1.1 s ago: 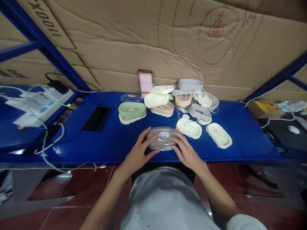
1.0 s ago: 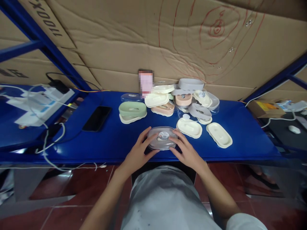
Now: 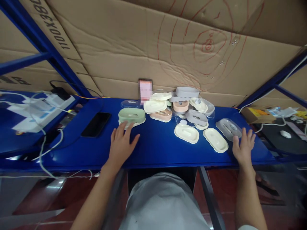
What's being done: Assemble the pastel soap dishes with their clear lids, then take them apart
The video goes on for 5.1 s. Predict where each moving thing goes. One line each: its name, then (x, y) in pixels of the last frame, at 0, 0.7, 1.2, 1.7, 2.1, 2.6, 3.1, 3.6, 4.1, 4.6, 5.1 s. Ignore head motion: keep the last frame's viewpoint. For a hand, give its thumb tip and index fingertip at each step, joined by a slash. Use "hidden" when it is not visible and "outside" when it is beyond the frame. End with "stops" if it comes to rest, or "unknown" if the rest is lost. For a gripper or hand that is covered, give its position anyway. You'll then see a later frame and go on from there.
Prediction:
green slotted soap tray: (132, 116) (157, 137) (153, 139) (156, 140) (156, 140) (159, 137) (157, 139) (157, 140) (157, 143) (196, 127) (235, 119)
clear oval lid: (130, 103) (130, 103) (130, 103) (130, 103) (133, 118) (133, 132) (134, 132) (157, 137) (157, 140) (198, 125) (235, 117)
cream soap dish base: (134, 124) (153, 151) (153, 151) hidden hidden hidden hidden hidden hidden hidden hidden
cream soap dish base: (155, 106) (155, 106) (155, 106) (155, 106) (155, 106) (155, 106) (155, 106) (155, 106) (155, 106) (155, 106) (139, 127)
left hand: (139, 136)/(136, 125) (150, 154)/(151, 146) (147, 153)/(148, 142) (139, 134)/(143, 128) (130, 125)/(129, 118) (134, 144)/(134, 134) (134, 143)/(133, 132) (153, 150)/(156, 138) (153, 154)/(157, 142) (149, 149)/(149, 133) (138, 136)/(140, 135)
right hand: (234, 137)/(241, 130) (158, 155)/(154, 142) (160, 150)/(155, 145) (165, 151)/(157, 148) (167, 149)/(159, 147) (165, 149)/(162, 142) (165, 149)/(162, 137) (165, 149)/(163, 135) (166, 152)/(162, 139) (200, 140)/(207, 125) (240, 116)/(241, 117)

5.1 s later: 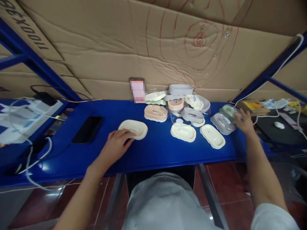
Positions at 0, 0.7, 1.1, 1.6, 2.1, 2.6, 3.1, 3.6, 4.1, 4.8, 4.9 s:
cream soap dish base: (183, 132) (168, 143) (166, 157) hidden hidden hidden hidden hidden hidden hidden hidden
gray slotted soap tray: (192, 115) (190, 116) (168, 145) (164, 150) (163, 154) (161, 151) (161, 150) (162, 151) (162, 151) (243, 136) (240, 133)
clear oval lid: (178, 119) (178, 119) (178, 119) (175, 125) (161, 152) (160, 148) (160, 148) (161, 148) (162, 148) (243, 134) (240, 131)
cream soap dish base: (133, 129) (136, 138) (136, 138) (136, 138) (136, 138) (136, 138) (136, 138) (136, 138) (136, 138) (149, 142) (151, 144)
left hand: (133, 138)/(135, 136) (155, 157)/(160, 150) (157, 159)/(160, 150) (158, 161)/(161, 156) (157, 160)/(159, 147) (160, 161)/(160, 147) (158, 159)/(158, 146) (158, 160)/(156, 145) (158, 160)/(157, 146) (145, 154)/(149, 148) (146, 155)/(151, 150)
right hand: (235, 110)/(236, 110) (194, 126)/(192, 119) (175, 156)/(169, 151) (183, 132)/(180, 130) (172, 138)/(168, 132) (171, 135)/(165, 132) (162, 153)/(158, 143) (163, 161)/(157, 146) (164, 163)/(157, 148) (241, 135)/(246, 130) (243, 133)/(247, 127)

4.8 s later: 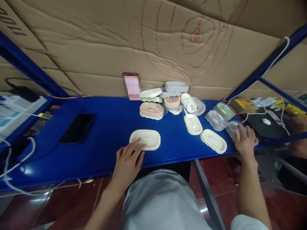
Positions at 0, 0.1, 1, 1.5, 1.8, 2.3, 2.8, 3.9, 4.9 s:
cream soap dish base: (213, 141) (213, 141) (213, 141) (213, 141) (161, 142) (163, 150) hidden hidden hidden
gray slotted soap tray: (200, 106) (200, 106) (200, 106) (200, 106) (199, 103) (186, 131) (160, 147) (154, 151) (113, 117)
clear oval lid: (190, 107) (190, 107) (190, 110) (159, 127) (159, 127) (159, 127) (159, 127) (155, 147) (113, 114)
cream soap dish base: (145, 139) (147, 142) (123, 138) stops
cream soap dish base: (193, 124) (193, 124) (193, 124) (193, 124) (193, 124) (193, 124) (193, 124) (193, 124) (167, 135)
left hand: (141, 152)/(145, 146) (143, 153)/(147, 148) (147, 155)/(153, 146) (154, 158)/(160, 148) (155, 157)/(157, 148) (154, 160)/(155, 154) (153, 160)/(155, 153) (152, 161)/(149, 143) (114, 123)/(105, 112)
right hand: (233, 130)/(238, 126) (235, 129)/(238, 123) (182, 118)/(188, 107) (186, 122)/(184, 114) (198, 110)/(197, 106) (200, 141)/(193, 132) (166, 163)/(158, 154) (166, 156)/(157, 147) (181, 144)/(171, 141)

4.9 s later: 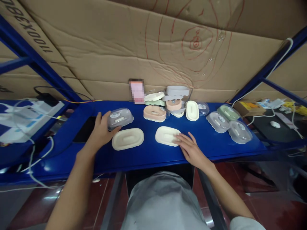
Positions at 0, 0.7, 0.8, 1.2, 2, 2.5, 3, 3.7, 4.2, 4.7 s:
gray slotted soap tray: (120, 119) (113, 119) stops
clear oval lid: (119, 116) (112, 116) stops
cream soap dish base: (128, 139) (144, 148) (144, 148) (139, 156) hidden hidden hidden hidden hidden hidden
pink slotted soap tray: (155, 113) (152, 115) (153, 114) (143, 142) (120, 139) (121, 139) (119, 139) (125, 142) (106, 136) (106, 136)
clear oval lid: hidden hidden hidden (163, 118) (163, 118) (163, 118) (165, 119) (125, 139) (106, 132) (106, 132)
green slotted soap tray: (155, 103) (155, 103) (155, 103) (155, 103) (155, 103) (155, 103) (155, 103) (155, 103) (155, 103) (155, 113)
cream soap dish base: (168, 136) (162, 134) (162, 134) (162, 134) (165, 141) (147, 144) (146, 148) stops
left hand: (121, 124)/(113, 115) (143, 157)/(145, 151) (144, 157)/(144, 147) (142, 158)/(135, 143) (129, 153)/(131, 142) (148, 161)/(152, 153) (126, 153)/(126, 142) (123, 153)/(118, 141) (119, 150)/(114, 137) (144, 159)/(144, 157)
right hand: (183, 146)/(173, 143) (156, 120)/(154, 116) (157, 117)/(156, 116) (147, 151)/(142, 149) (175, 148)/(171, 136) (155, 131)/(147, 127) (167, 125)/(166, 118) (143, 144)/(126, 144) (152, 127)/(145, 121) (157, 119)/(155, 116)

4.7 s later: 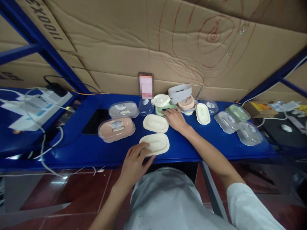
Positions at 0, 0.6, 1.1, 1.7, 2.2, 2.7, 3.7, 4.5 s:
green slotted soap tray: (166, 110) (155, 124) (166, 137) (168, 145) (171, 146) (172, 144) (164, 124) (164, 124)
clear oval lid: (146, 105) (146, 105) (146, 105) (158, 116) (170, 142) (172, 140) (164, 119) (164, 119)
cream soap dish base: (154, 144) (148, 146) (135, 142) (135, 142) (135, 142) (135, 142) (166, 145) (165, 145)
clear oval lid: hidden hidden hidden hidden hidden hidden (194, 105) (197, 122)
cream soap dish base: (202, 114) (202, 114) (202, 114) (202, 114) (202, 114) (202, 114) (201, 122) (199, 124)
left hand: (151, 155)/(151, 153) (144, 157)/(144, 156) (161, 151)/(165, 141) (164, 155)/(163, 148) (165, 156)/(165, 142) (160, 154)/(162, 144) (161, 156)/(165, 155) (159, 155)/(161, 152)
right hand: (164, 115)/(162, 113) (158, 134)/(151, 129) (171, 133)/(162, 127) (164, 127)/(159, 117) (175, 161)/(169, 148) (179, 158)/(174, 146) (203, 131)/(199, 125) (199, 130)/(201, 121)

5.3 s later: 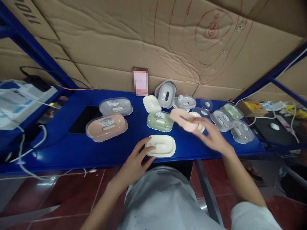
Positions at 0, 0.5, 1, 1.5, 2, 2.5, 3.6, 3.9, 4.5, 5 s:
cream soap dish base: (160, 146) (161, 155) hidden hidden hidden hidden hidden hidden hidden hidden
pink slotted soap tray: (185, 119) (161, 144) (161, 145) (163, 145) (161, 148) (143, 139) (140, 130) stops
clear oval lid: (201, 112) (201, 112) (202, 114) (196, 121) (162, 144) (144, 136) (140, 127) stops
cream soap dish base: (197, 119) (197, 119) (197, 119) (197, 119) (197, 119) (196, 125) (190, 124) (181, 135) hidden hidden
gray slotted soap tray: (167, 96) (167, 96) (167, 96) (167, 96) (167, 96) (167, 96) (204, 126) (200, 135) (185, 140) (180, 145)
left hand: (152, 156)/(156, 149) (153, 156)/(158, 148) (153, 155)/(157, 151) (156, 155)/(156, 142) (154, 157)/(151, 137) (139, 149)/(133, 131) (183, 144)/(191, 138) (195, 155)/(204, 150) (176, 150)/(179, 141) (169, 154)/(171, 147)
right hand: (194, 131)/(190, 121) (171, 157)/(162, 150) (193, 126)/(194, 115) (192, 132)/(192, 121) (166, 159)/(159, 146) (184, 135)/(185, 123) (214, 135)/(217, 127) (204, 140)/(205, 129) (182, 155)/(178, 141) (181, 105)/(186, 95)

